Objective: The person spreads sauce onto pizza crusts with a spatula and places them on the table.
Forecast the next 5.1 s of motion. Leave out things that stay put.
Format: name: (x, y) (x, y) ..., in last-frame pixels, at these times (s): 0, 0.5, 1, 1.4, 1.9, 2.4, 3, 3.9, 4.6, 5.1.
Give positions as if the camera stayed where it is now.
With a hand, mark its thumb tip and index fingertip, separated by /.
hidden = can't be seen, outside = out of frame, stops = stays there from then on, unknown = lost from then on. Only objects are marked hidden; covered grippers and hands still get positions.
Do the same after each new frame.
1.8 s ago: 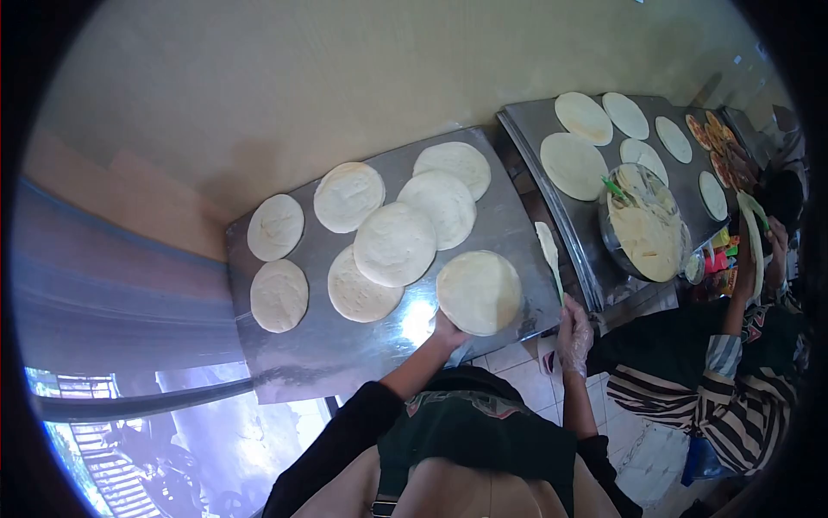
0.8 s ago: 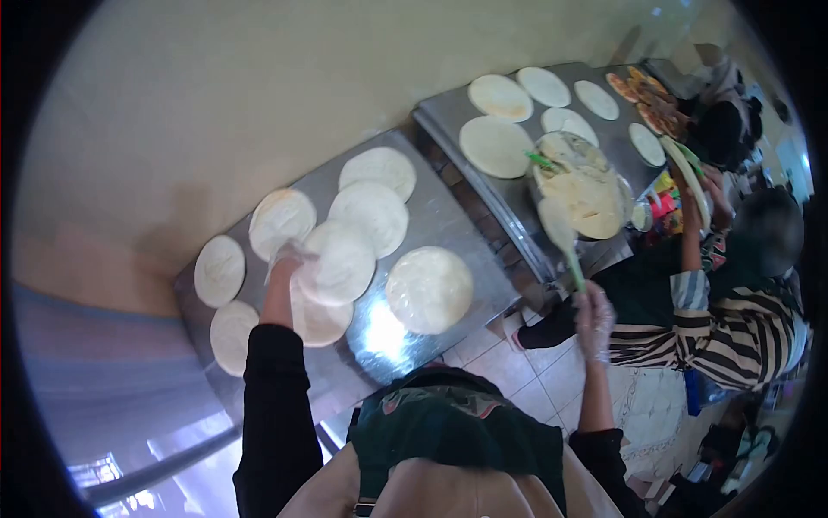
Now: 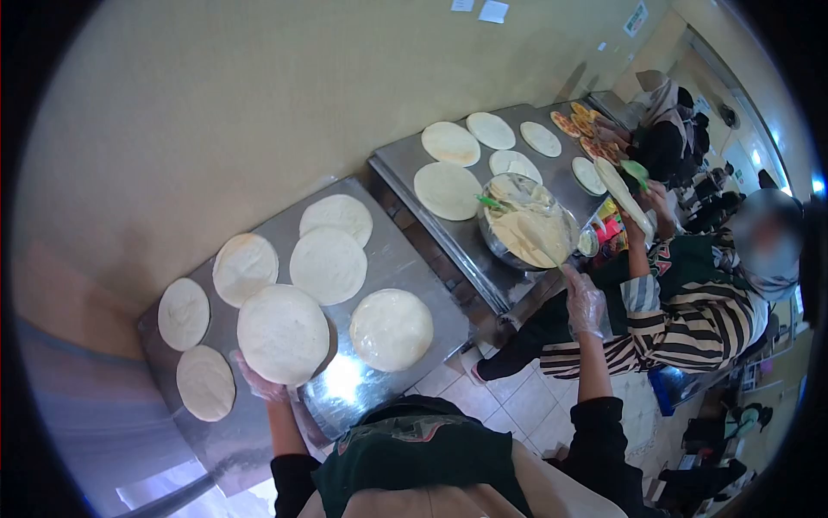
light green spatula: (547, 250) (535, 252) (532, 268) (524, 260) (530, 248) (381, 330) (233, 335) (244, 409) (235, 377) (248, 394)
round pizza crust: (283, 334) (410, 287) (462, 274) (460, 268) (447, 267) (311, 288) (220, 385) (218, 435) (205, 416) (207, 415)
left hand: (240, 351)/(258, 326) (377, 272)/(408, 254) (446, 257)/(477, 251) (433, 250)/(460, 243) (420, 256)/(442, 247) (297, 290)/(317, 270) (196, 384)/(207, 349) (194, 437)/(196, 407) (194, 425)/(200, 397) unknown
right hand: (572, 281)/(568, 267) (565, 272)/(560, 264) (557, 280)/(551, 275) (550, 282)/(543, 278) (549, 286)/(543, 279) (448, 362)/(432, 353) (297, 366)/(278, 352) (289, 416)/(269, 411) (287, 389)/(263, 384) (301, 393)/(276, 397)

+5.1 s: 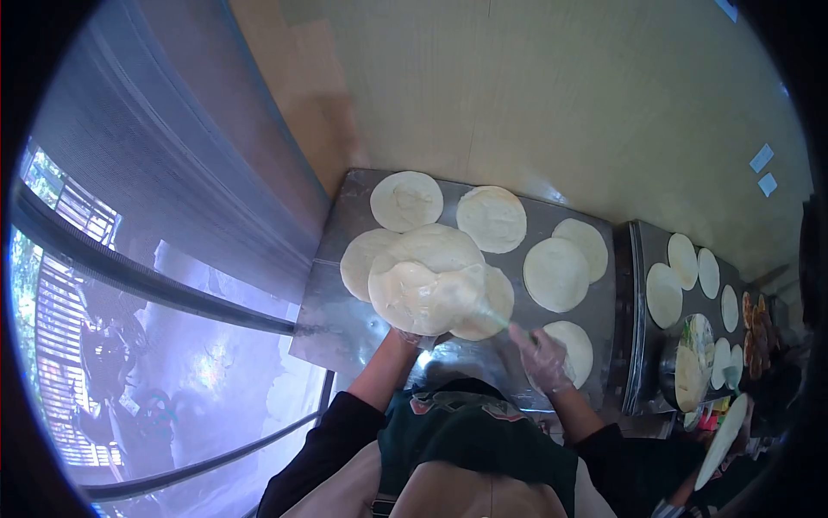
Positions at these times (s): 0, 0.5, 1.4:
light green spatula: (481, 306) (465, 299) (460, 258)
right hand: (526, 341)/(511, 328) (514, 338)/(496, 324) (501, 303)/(488, 285)

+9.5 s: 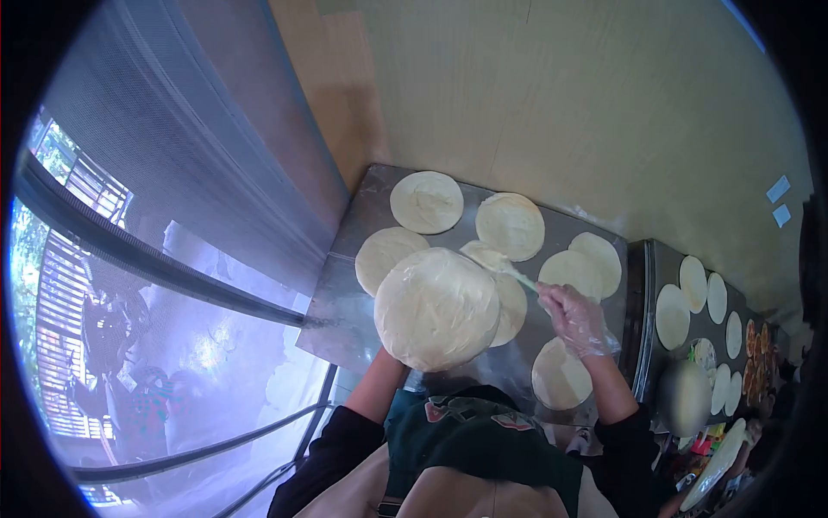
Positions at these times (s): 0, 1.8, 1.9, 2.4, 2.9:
light green spatula: (507, 269) (438, 292) (436, 312) (454, 284) (482, 296)
round pizza crust: (436, 310) (439, 292) (433, 283) (406, 248) (376, 234)
left hand: (408, 285)/(439, 274) (409, 278)/(430, 262) (404, 275)/(424, 257) (387, 243)/(410, 219) (358, 231)/(377, 200)
right hand: (547, 301)/(539, 290) (510, 309)/(480, 291) (512, 329)/(481, 314) (499, 320)/(488, 305) (523, 328)/(512, 319)

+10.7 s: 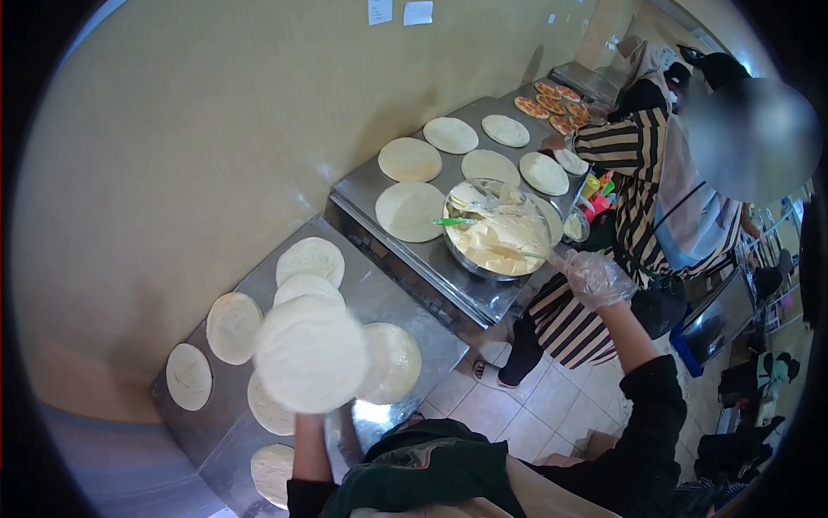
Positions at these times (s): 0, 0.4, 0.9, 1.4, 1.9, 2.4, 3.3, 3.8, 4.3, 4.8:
light green spatula: (520, 251) (529, 252) (525, 265) (511, 254) (491, 221) (338, 287) (221, 376) (223, 372) (202, 328) (234, 355)
round pizza crust: (310, 355) (443, 295) (442, 291) (438, 273) (435, 256) hidden hidden hidden hidden hidden
left hand: (282, 365)/(270, 346) (413, 274)/(414, 260) (423, 271)/(448, 260) unknown
right hand: (573, 271)/(555, 255) (569, 262)/(558, 254) (551, 269)/(544, 265) (536, 264)/(529, 260) (517, 239)/(509, 237) (407, 308)/(387, 295) (287, 369)/(259, 368) (277, 354)/(246, 359) (267, 332)/(236, 327) (290, 346)/(265, 342)

